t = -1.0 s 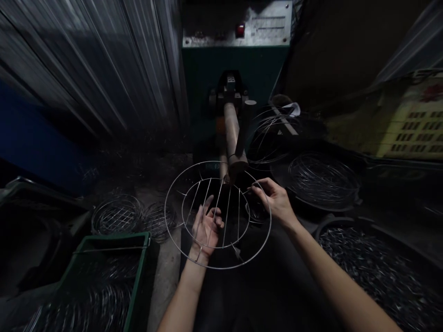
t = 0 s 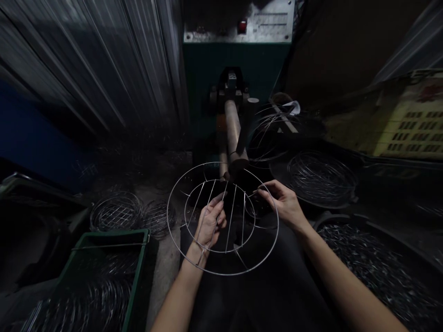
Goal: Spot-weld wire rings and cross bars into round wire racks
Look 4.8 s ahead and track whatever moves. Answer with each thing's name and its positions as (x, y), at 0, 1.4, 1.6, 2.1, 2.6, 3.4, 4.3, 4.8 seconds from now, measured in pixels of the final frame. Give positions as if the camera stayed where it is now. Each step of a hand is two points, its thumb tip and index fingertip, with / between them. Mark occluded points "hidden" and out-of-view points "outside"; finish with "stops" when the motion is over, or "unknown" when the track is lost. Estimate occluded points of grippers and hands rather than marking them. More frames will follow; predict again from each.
round wire rack with cross bars: (221, 218) (217, 224) (211, 214) (210, 209) (213, 207) (208, 210) (208, 214) (204, 208)
left hand: (225, 201)/(228, 193) (221, 206)/(220, 195) (217, 197)/(216, 187) (217, 193)/(215, 184) (197, 191)/(210, 187) (205, 194)/(207, 194) (203, 196)/(206, 198) (200, 190)/(203, 192)
right hand: (260, 190)/(260, 190) (247, 184)/(246, 185) (240, 177)/(240, 178) (239, 174)/(239, 175) (261, 198)/(257, 187) (246, 181)/(243, 177) (249, 184)/(246, 184) (241, 177)/(240, 177)

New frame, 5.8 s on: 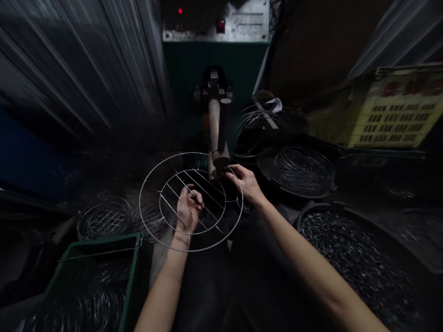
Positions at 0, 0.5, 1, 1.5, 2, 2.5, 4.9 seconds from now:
round wire rack with cross bars: (192, 201) (195, 204) (194, 196) (190, 192) (190, 186) (188, 187) hidden
left hand: (187, 187)/(194, 187) (192, 191)/(193, 195) (188, 186)/(188, 187) (184, 184)/(184, 186) (186, 178)/(186, 180) (187, 179)/(186, 181) unknown
right hand: (229, 174)/(228, 170) (239, 193)/(237, 190) (231, 175)/(229, 171) (231, 183)/(231, 183) (229, 175)/(230, 175) (229, 174)/(229, 174) (288, 125)/(285, 116)

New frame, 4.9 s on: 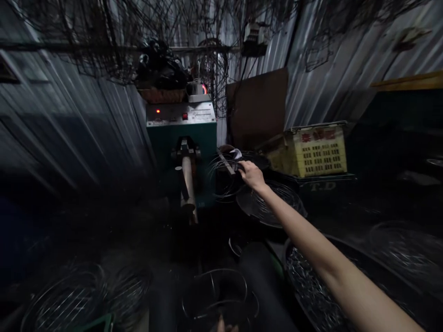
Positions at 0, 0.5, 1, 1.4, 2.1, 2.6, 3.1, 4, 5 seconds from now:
round wire rack with cross bars: hidden (219, 313) (219, 313) (219, 313) (219, 313) (219, 312) (219, 308) (194, 253) (195, 237)
curved length of wire: (228, 164) (230, 195) (290, 188) (238, 202) (212, 279) (215, 275) (216, 279) (193, 238) (194, 225)
right hand: (241, 169)/(238, 163) (246, 198)/(239, 194) (326, 211)/(320, 206) (288, 250)/(283, 248) (244, 294)/(233, 287) (232, 276)/(226, 275) (232, 279)/(223, 276) (214, 239)/(204, 237) (207, 224)/(206, 224)

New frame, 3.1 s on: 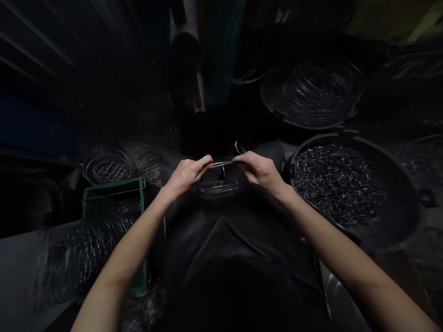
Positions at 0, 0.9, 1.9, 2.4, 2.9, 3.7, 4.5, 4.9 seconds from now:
round wire rack with cross bars: (220, 182) (198, 144) (199, 129) (201, 130) (199, 127) (204, 125) (196, 136) (197, 137)
curved length of wire: (221, 163) (196, 125) (197, 111) (198, 108) (197, 104) (206, 99) (191, 115) (193, 114)
left hand: (212, 164)/(209, 169) (185, 133)/(187, 138) (184, 117)/(184, 121) (185, 113)/(186, 118) (184, 109)/(185, 115) (183, 109)/(185, 115) (182, 122)/(181, 106) (188, 124)/(190, 121)
right hand: (239, 164)/(229, 161) (222, 127)/(209, 125) (215, 109)/(213, 111) (216, 108)/(215, 109) (212, 104)/(214, 106) (229, 99)/(226, 96) (207, 120)/(204, 119) (206, 118)/(199, 118)

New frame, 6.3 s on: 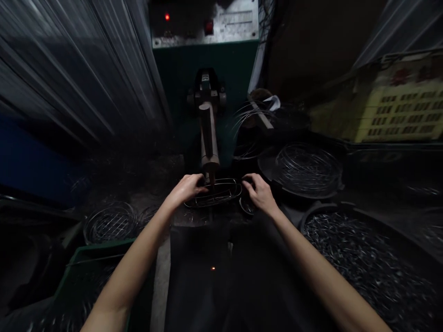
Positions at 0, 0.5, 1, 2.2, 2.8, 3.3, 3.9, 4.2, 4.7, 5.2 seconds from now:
round wire rack with cross bars: (215, 194) (216, 193) (210, 206) (208, 195) (208, 198) (216, 195) (210, 199) (210, 202) (208, 203) (208, 199)
curved length of wire: (221, 180) (218, 182) (212, 192) (211, 183) (211, 183) (220, 180) (211, 187) stops
left hand: (206, 189)/(205, 185) (206, 186)/(198, 174) (210, 200)/(211, 194) (209, 190)/(209, 184) (208, 188)/(208, 184) (201, 190)/(199, 182) (206, 194)/(207, 188) stops
right hand: (241, 182)/(238, 179) (233, 189)/(229, 188) (219, 197)/(217, 196) (218, 185)/(218, 185) (218, 183)/(217, 182) (236, 185)/(232, 186) (216, 194)/(218, 192) (215, 195)/(220, 193) (218, 191)/(218, 190) (219, 190)/(219, 190)

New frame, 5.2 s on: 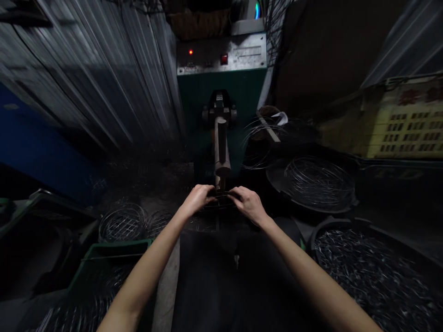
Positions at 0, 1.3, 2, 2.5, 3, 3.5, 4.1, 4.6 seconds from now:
round wire rack with cross bars: (219, 204) (224, 200) (222, 212) (210, 232) (208, 235) (209, 233) (212, 231) (221, 215)
curved length of wire: (221, 192) (231, 185) (226, 199) (215, 217) (212, 217) (212, 215) (215, 217) (223, 205)
left hand: (216, 199)/(217, 194) (217, 193)/(217, 190) (216, 206)/(218, 196) (187, 237)/(189, 232) (182, 246)/(184, 240) (181, 248)/(183, 241) (193, 237)/(196, 230) (214, 211)/(216, 206)
right hand: (229, 196)/(229, 195) (246, 186)/(244, 184) (235, 204)/(233, 205) (249, 222)/(245, 219) (244, 230)/(241, 228) (240, 229)/(235, 226) (250, 220)/(247, 216) (234, 210)/(229, 208)

